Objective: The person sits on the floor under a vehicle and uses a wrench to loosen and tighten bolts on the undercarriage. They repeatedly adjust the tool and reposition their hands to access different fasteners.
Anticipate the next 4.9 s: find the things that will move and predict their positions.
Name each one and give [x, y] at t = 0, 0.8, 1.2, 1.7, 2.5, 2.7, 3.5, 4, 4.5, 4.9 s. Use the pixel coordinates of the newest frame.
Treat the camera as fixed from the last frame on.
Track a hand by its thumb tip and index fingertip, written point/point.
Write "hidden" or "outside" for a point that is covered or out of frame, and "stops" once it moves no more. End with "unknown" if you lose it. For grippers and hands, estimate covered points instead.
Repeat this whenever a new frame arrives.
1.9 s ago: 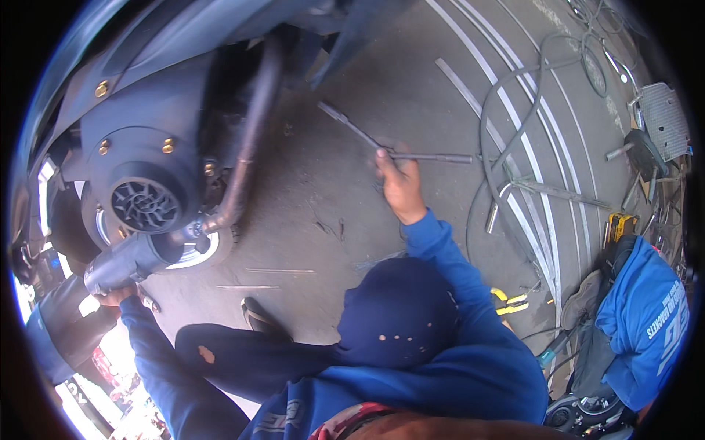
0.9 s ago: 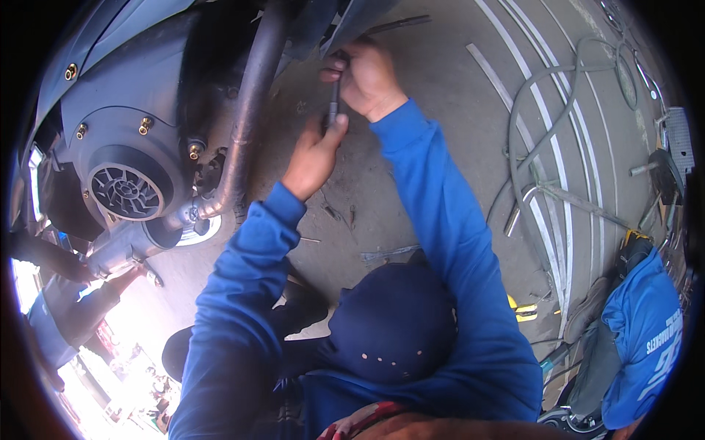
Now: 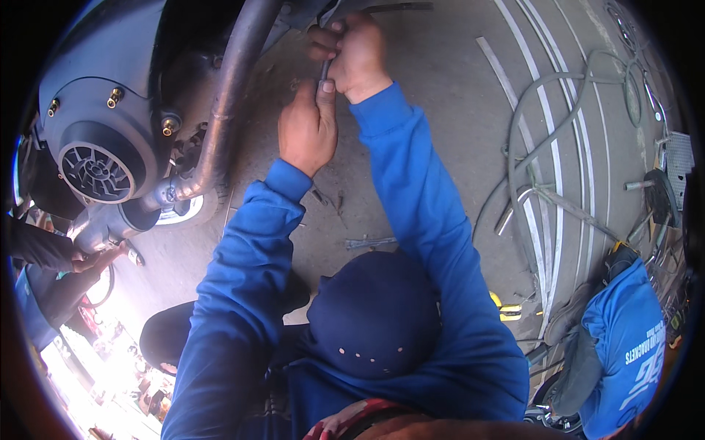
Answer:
Y-shaped metal socket wrench: [334, 33] [332, 33] [327, 29] [328, 28] [361, 35] [368, 36] [367, 19] [338, 37] [337, 25] [341, 40]
left hand: [329, 83]/[319, 98] [316, 74]/[325, 90] [311, 72]/[323, 88] [309, 68]/[327, 90] [320, 211]/[314, 199] [180, 266]/[187, 267] [84, 272]/[82, 234] [78, 282]/[83, 252] [80, 276]/[84, 250] unknown
right hand: [344, 18]/[344, 25] [346, 21]/[344, 28] [345, 19]/[343, 23] [348, 13]/[348, 21] [369, 4]/[353, 6] outside/[363, 7] [374, 11]/[357, 10] [349, 9]/[334, 5] [328, 12]/[315, 12] [344, 10]/[341, 26]

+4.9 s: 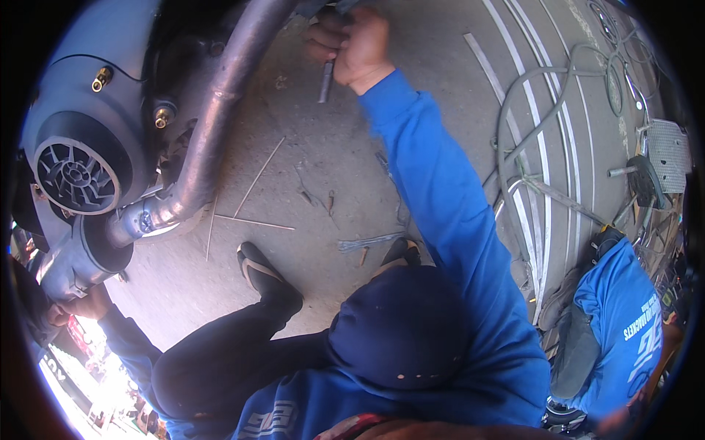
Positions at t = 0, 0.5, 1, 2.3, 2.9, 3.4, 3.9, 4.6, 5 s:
Y-shaped metal socket wrench: [335, 33] [328, 31] [325, 33] [336, 15] [338, 29] [328, 21] [335, 15] [343, 6] [369, 13]
right hand: [338, 2]/[336, 19] [324, 2]/[317, 6] [319, 31]/[300, 39] [332, 17]/[320, 15] [340, 1]/[336, 11] [320, 13]/[317, 19] [327, 24]/[314, 15] outside [451, 14]/[456, 30]

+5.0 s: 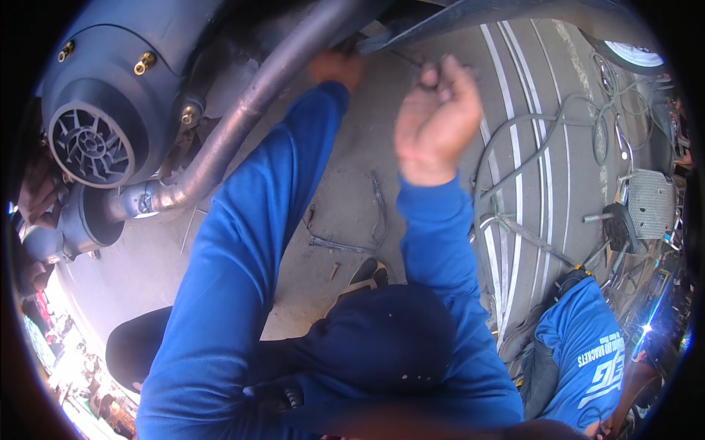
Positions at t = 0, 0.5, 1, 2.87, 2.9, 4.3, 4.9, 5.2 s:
Y-shaped metal socket wrench: [380, 46] [358, 63] [360, 35] [348, 68] [344, 68] [351, 31] [353, 33] [371, 47]
left hand: [363, 39]/[349, 27] [360, 78]/[372, 68] [363, 87]/[346, 72] [348, 50]/[373, 57] [335, 52]/[360, 62] [407, 31]/[414, 29] [348, 70]/[343, 67] [366, 54]/[360, 50]
right hand: [452, 63]/[453, 78] [359, 142]/[395, 86] [475, 21]/[448, 7] [415, 87]/[373, 88] [402, 78]/[354, 83] [385, 155]/[383, 114] [445, 45]/[421, 27] [385, 93]/[403, 55]

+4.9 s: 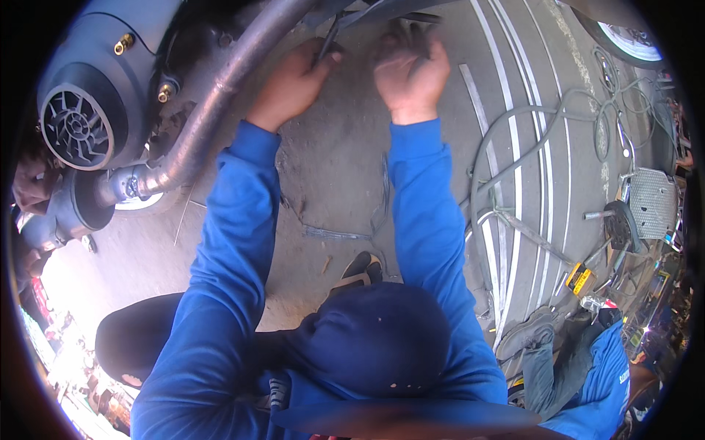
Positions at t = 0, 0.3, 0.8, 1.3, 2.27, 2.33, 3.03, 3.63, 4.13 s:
Y-shaped metal socket wrench: [344, 18] [361, 30] [350, 46] [349, 18] [355, 21] [352, 23] [343, 15] [337, 44] [337, 29]
left hand: [338, 54]/[334, 53] [357, 39]/[352, 36] [344, 37]/[367, 49] [335, 45]/[332, 40] [338, 44]/[332, 39] [352, 33]/[348, 31] [319, 64]/[316, 61] [331, 50]/[356, 57] [369, 35]/[365, 22]
right hand: [439, 29]/[413, 11] [372, 72]/[391, 34] [406, 62]/[350, 63] [434, 34]/[426, 28] [451, 47]/[434, 22] [410, 74]/[404, 45] [451, 36]/[427, 16] [398, 69]/[357, 63] [377, 110]/[363, 89]

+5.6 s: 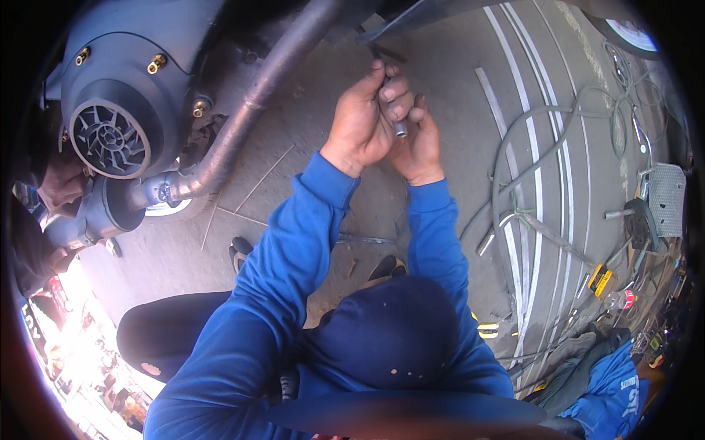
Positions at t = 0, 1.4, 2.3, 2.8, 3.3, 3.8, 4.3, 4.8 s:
Y-shaped metal socket wrench: [383, 71] [459, 167] [441, 117] [424, 113] [368, 46] [364, 46] [362, 56] [365, 56]
left hand: [377, 61]/[392, 72] [371, 159]/[370, 148] [360, 169]/[361, 158] [407, 135]/[401, 120] [350, 72]/[352, 69] [349, 68]/[349, 65] [366, 60]/[361, 59] [371, 59]/[367, 59]
right hand: [424, 99]/[394, 93] [456, 161]/[451, 160] [433, 124]/[445, 123] [426, 107]/[418, 112] [381, 25]/[376, 25] [368, 23]/[372, 21] stops

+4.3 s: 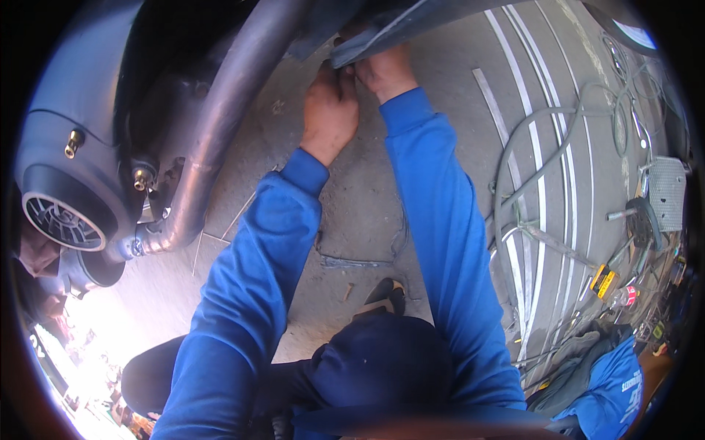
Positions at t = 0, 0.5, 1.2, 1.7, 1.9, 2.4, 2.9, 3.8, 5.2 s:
Y-shaped metal socket wrench: [345, 64] [347, 63] [348, 64] [356, 63] [358, 64] hidden hidden hidden [364, 57]
left hand: [349, 68]/[344, 67] [355, 67]/[350, 66] [351, 69]/[351, 65] [360, 65]/[361, 66] [367, 62]/[366, 61] [393, 51]/[397, 56] [405, 47]/[400, 42] [369, 51]/[352, 41] [349, 75]/[349, 74]
right hand: [356, 19]/[355, 19] [354, 19]/[356, 16] [361, 18]/[359, 16] [371, 14]/[364, 13] [379, 12]/[368, 12] [402, 6]/[380, 0] outside outside [365, 47]/[355, 47]

